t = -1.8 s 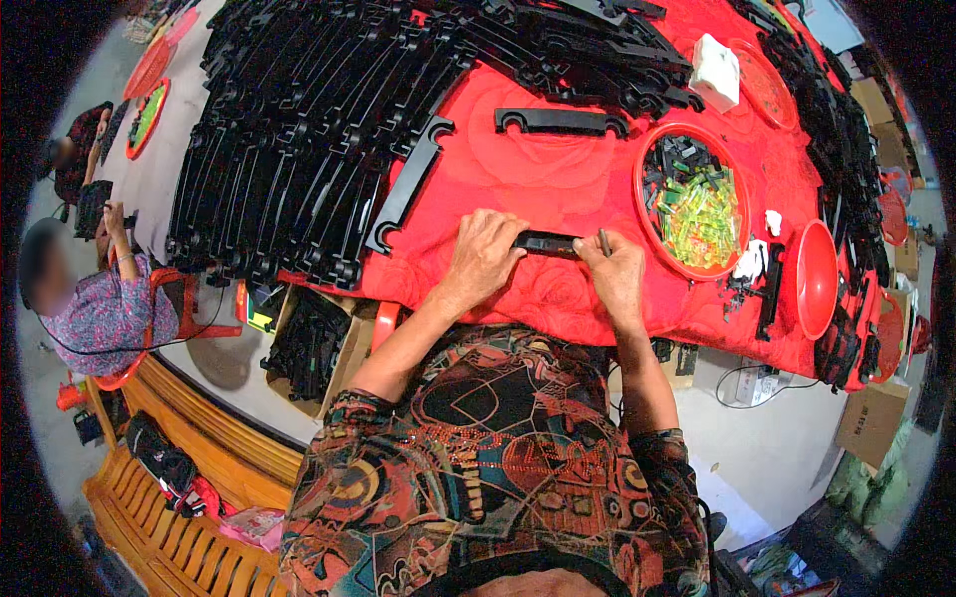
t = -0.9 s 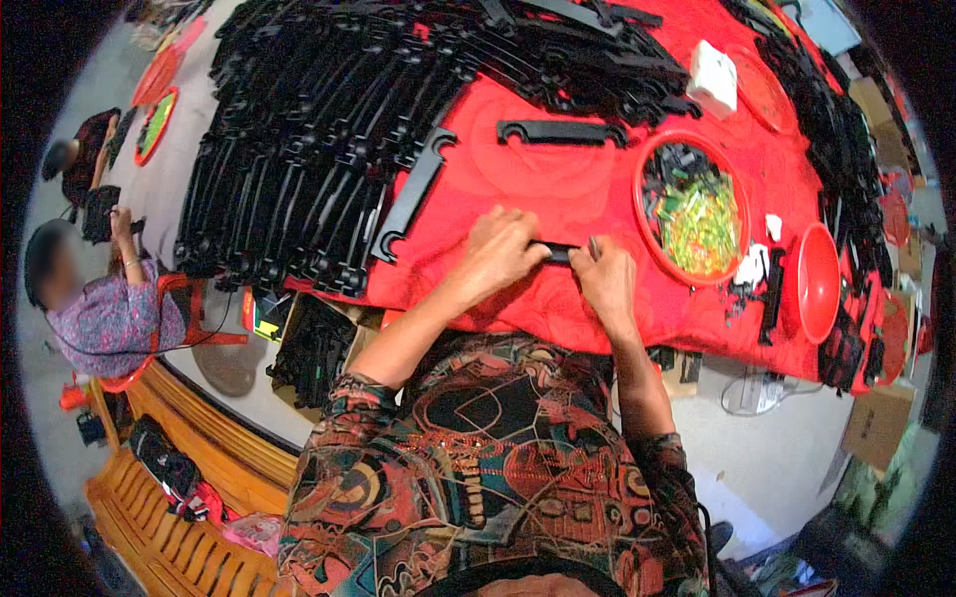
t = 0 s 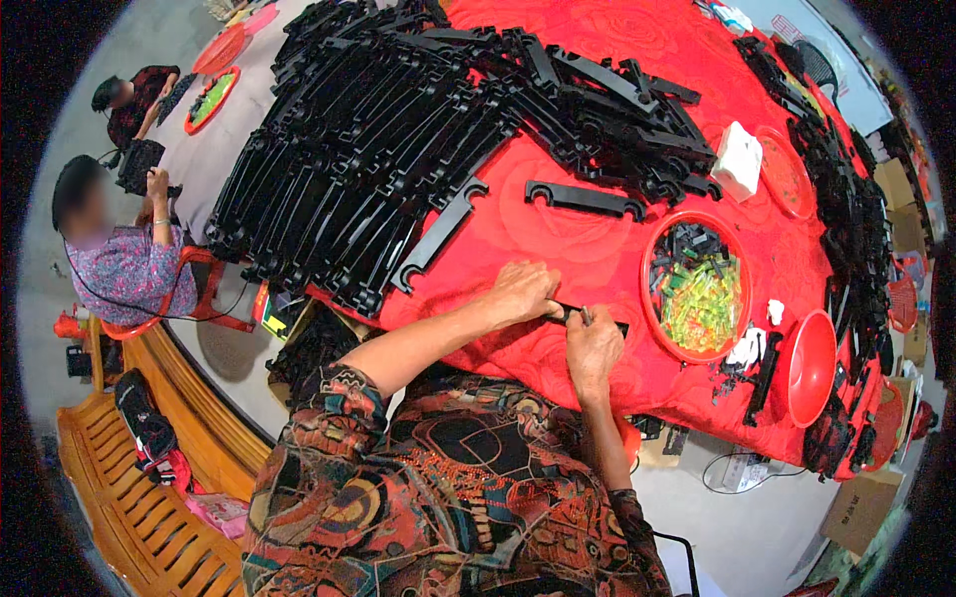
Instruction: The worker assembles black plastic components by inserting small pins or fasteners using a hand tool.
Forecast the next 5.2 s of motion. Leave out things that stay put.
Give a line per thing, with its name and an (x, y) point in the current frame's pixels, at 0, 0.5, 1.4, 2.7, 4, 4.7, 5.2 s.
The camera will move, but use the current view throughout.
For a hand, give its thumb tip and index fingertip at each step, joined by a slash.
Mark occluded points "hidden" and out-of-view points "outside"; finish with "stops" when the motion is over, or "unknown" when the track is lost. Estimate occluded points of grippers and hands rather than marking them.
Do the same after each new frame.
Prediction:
black plastic bracket: (568, 312) (583, 315) (576, 317) (576, 314) (433, 228) (440, 232) (440, 232)
black plastic bracket: (586, 199) (586, 199) (586, 199) (586, 199) (586, 199) (588, 198) (566, 226)
metal tweezers: (586, 316) (632, 327) (608, 322) (606, 320) (622, 329) (609, 349) (661, 372)
left hand: (557, 313)/(542, 294) (558, 308)/(544, 290) (557, 314)/(545, 292) (563, 312)/(551, 290) (415, 238)/(403, 216) (539, 222)/(544, 196) (536, 232)/(537, 219)
right hand: (577, 312)/(587, 323) (638, 311)/(632, 308) (603, 317)/(612, 316) (604, 312)/(612, 318) (627, 316)/(626, 324) (631, 323)/(612, 338) (690, 349)/(665, 355)

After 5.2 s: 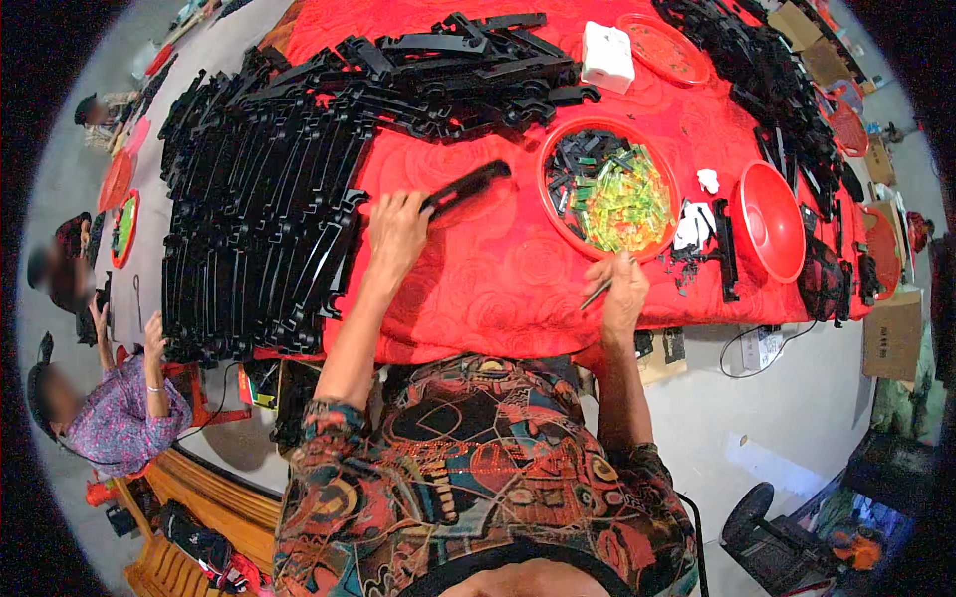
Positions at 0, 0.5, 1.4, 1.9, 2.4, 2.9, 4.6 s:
black plastic bracket: (453, 193) (471, 258) (478, 274) stops
metal tweezers: (603, 287) (628, 204) (599, 233) (509, 274) (509, 272) (506, 277) (499, 280)
left hand: (428, 211)/(422, 199) (457, 273)/(441, 254) (456, 294)/(455, 274) (450, 288)/(456, 281) (449, 288)/(456, 281) (454, 289)/(460, 280) (471, 292)/(467, 279)
right hand: (622, 252)/(601, 268) (627, 207)/(626, 194) (585, 231)/(587, 224) (498, 276)/(498, 267) (499, 271)/(503, 265) (500, 274)/(502, 268) (492, 279)/(496, 274)

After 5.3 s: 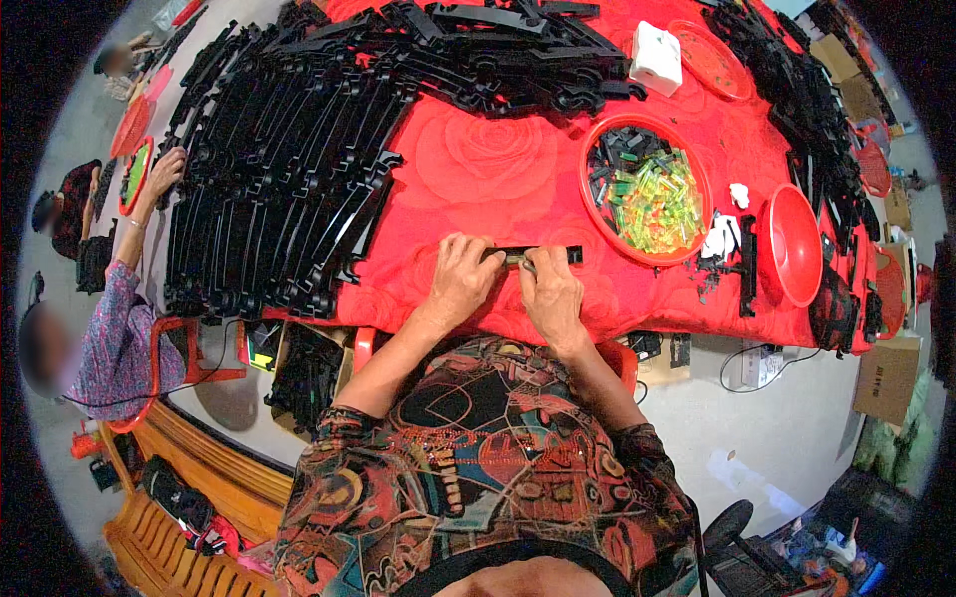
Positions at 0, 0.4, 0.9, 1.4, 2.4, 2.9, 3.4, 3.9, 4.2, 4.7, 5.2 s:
metal tweezers: (527, 264) (522, 264) (513, 269) (593, 257) (518, 269) (570, 248) (530, 248) (532, 249) (531, 250) (549, 238) (638, 140)
left hand: (496, 269)/(498, 255) (494, 268)/(499, 254) (490, 267)/(496, 256) (488, 268)/(493, 262) (483, 267)/(490, 257) (481, 264)/(490, 254) (479, 265)/(487, 259) (484, 267)/(491, 261) (482, 265)/(491, 259) (478, 261)/(491, 253) (485, 258)/(494, 251)
right hand: (525, 265)/(530, 258) (520, 268)/(526, 257) (516, 278)/(514, 260) (583, 246)/(583, 236) (519, 273)/(513, 256) (558, 239)/(556, 232) (528, 250)/(532, 243) (526, 249)/(532, 247) (528, 245)/(533, 244) (543, 235)/(547, 236) (619, 139)/(624, 133)

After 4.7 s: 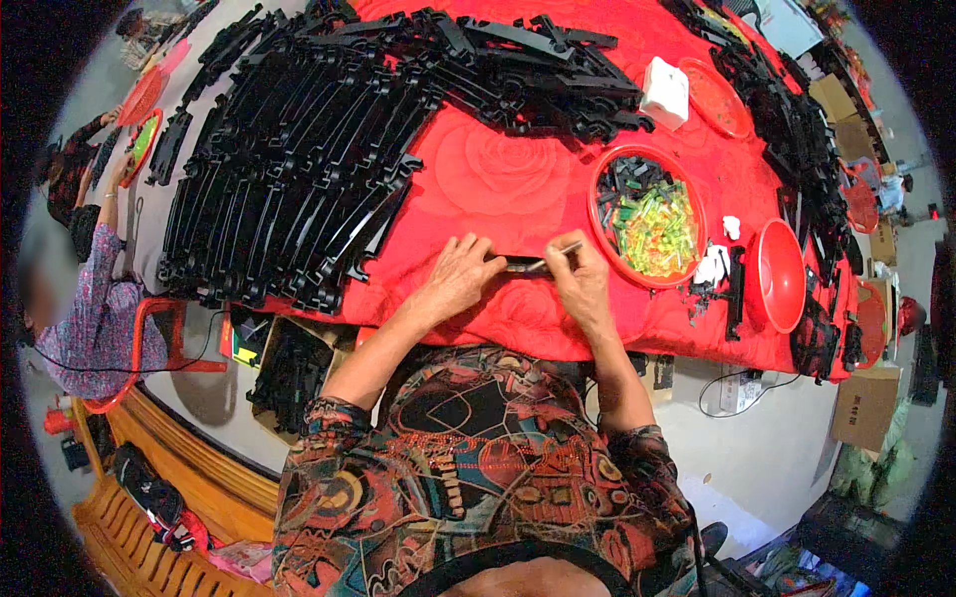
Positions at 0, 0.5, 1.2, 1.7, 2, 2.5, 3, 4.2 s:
black plastic bracket: (517, 264) (519, 260) (519, 262) (517, 268) (518, 270) (527, 277) (524, 276) (511, 289)
black plastic bracket: hidden (591, 121) (588, 127) (554, 160) (540, 173) stops
metal tweezers: (557, 254) (644, 169) (609, 139) (586, 204) (593, 214) (604, 230) (615, 245) (572, 273)
small green-backed pad: (517, 267) (519, 263) (520, 264) (516, 271) (515, 273) (527, 280) (526, 279) (518, 291)
left hand: (484, 272)/(497, 265) (492, 269)/(501, 263) (495, 267)/(502, 262) (488, 275)/(497, 269) (491, 278)/(498, 271) (500, 285)/(512, 275) (490, 286)/(495, 263) (479, 299)/(501, 289)
right hand: (551, 251)/(555, 252) (627, 167)/(632, 161) (594, 137)/(607, 130) (566, 201)/(584, 195) (578, 215)/(595, 201) (635, 239)/(645, 240) (611, 246)/(611, 240) (559, 269)/(563, 257)

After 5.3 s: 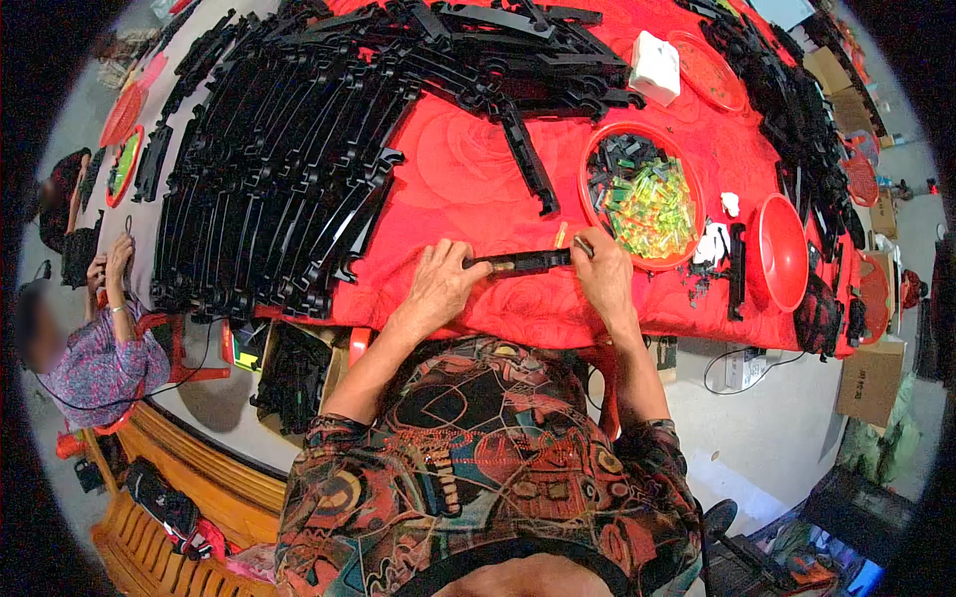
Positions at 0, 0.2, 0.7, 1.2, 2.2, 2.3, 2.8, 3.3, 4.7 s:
black plastic bracket: (509, 264) (504, 263) (503, 267) (505, 259) (501, 259) (501, 259) (501, 259) (490, 260) (505, 263)
metal tweezers: (583, 246) (564, 228) (576, 228) (629, 213) (540, 264) (533, 278) (548, 288) (547, 250) (527, 258)
small black pad: hidden hidden hidden hidden (517, 265) (513, 279) (511, 293) (505, 260) hidden
left hand: (471, 276)/(486, 268) (471, 275)/(486, 267) (471, 277)/(483, 268) (474, 272)/(486, 263) (505, 280)/(500, 264) (505, 285)/(501, 274) (500, 295)/(496, 294) (470, 277)/(464, 249) (492, 267)/(476, 253)
right hand: (572, 244)/(576, 238) (561, 230)/(570, 221) (568, 225)/(582, 220) (620, 211)/(626, 205) (535, 264)/(536, 255) (521, 282)/(523, 273) (523, 289)/(528, 294) (524, 254)/(534, 262) (511, 257)/(531, 263)

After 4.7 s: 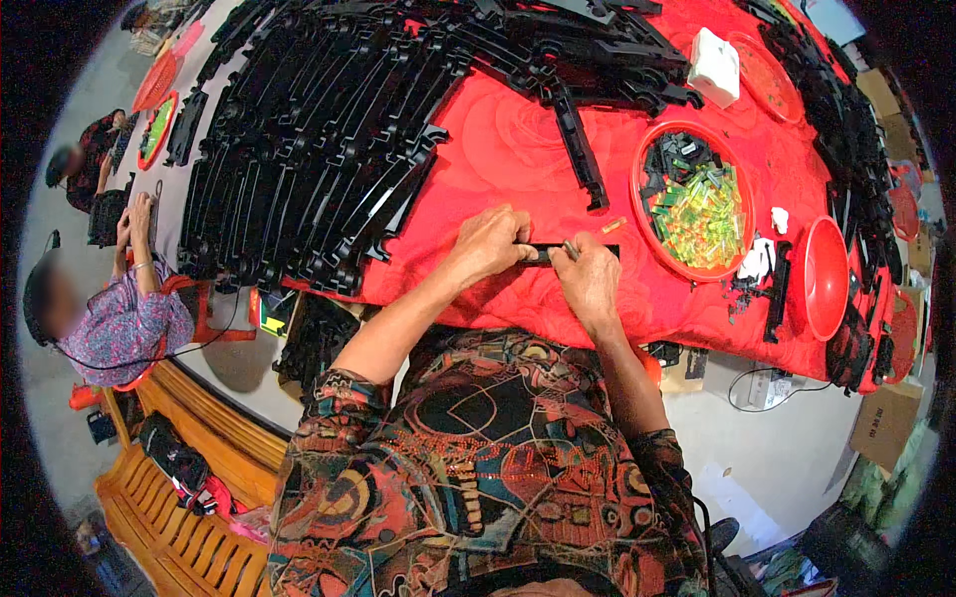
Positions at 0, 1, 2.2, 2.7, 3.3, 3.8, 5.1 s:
black plastic bracket: (547, 254) (559, 250) (559, 253) (560, 248) (548, 249) (553, 248) (417, 212)
metal tweezers: (571, 251) (611, 249) (600, 248) (601, 240) (573, 241) (559, 249) (603, 254)
left hand: (533, 256)/(517, 239) (538, 251)/(520, 239) (547, 255)/(522, 237) (543, 250)/(524, 234) (537, 248)/(525, 236) (531, 241)/(521, 232) (416, 244)/(401, 232)
right hand: (554, 248)/(574, 256) (604, 244)/(604, 242) (591, 243)/(597, 246) (593, 233)/(601, 237) (568, 234)/(577, 235) (554, 247)/(562, 246) (608, 243)/(613, 248)

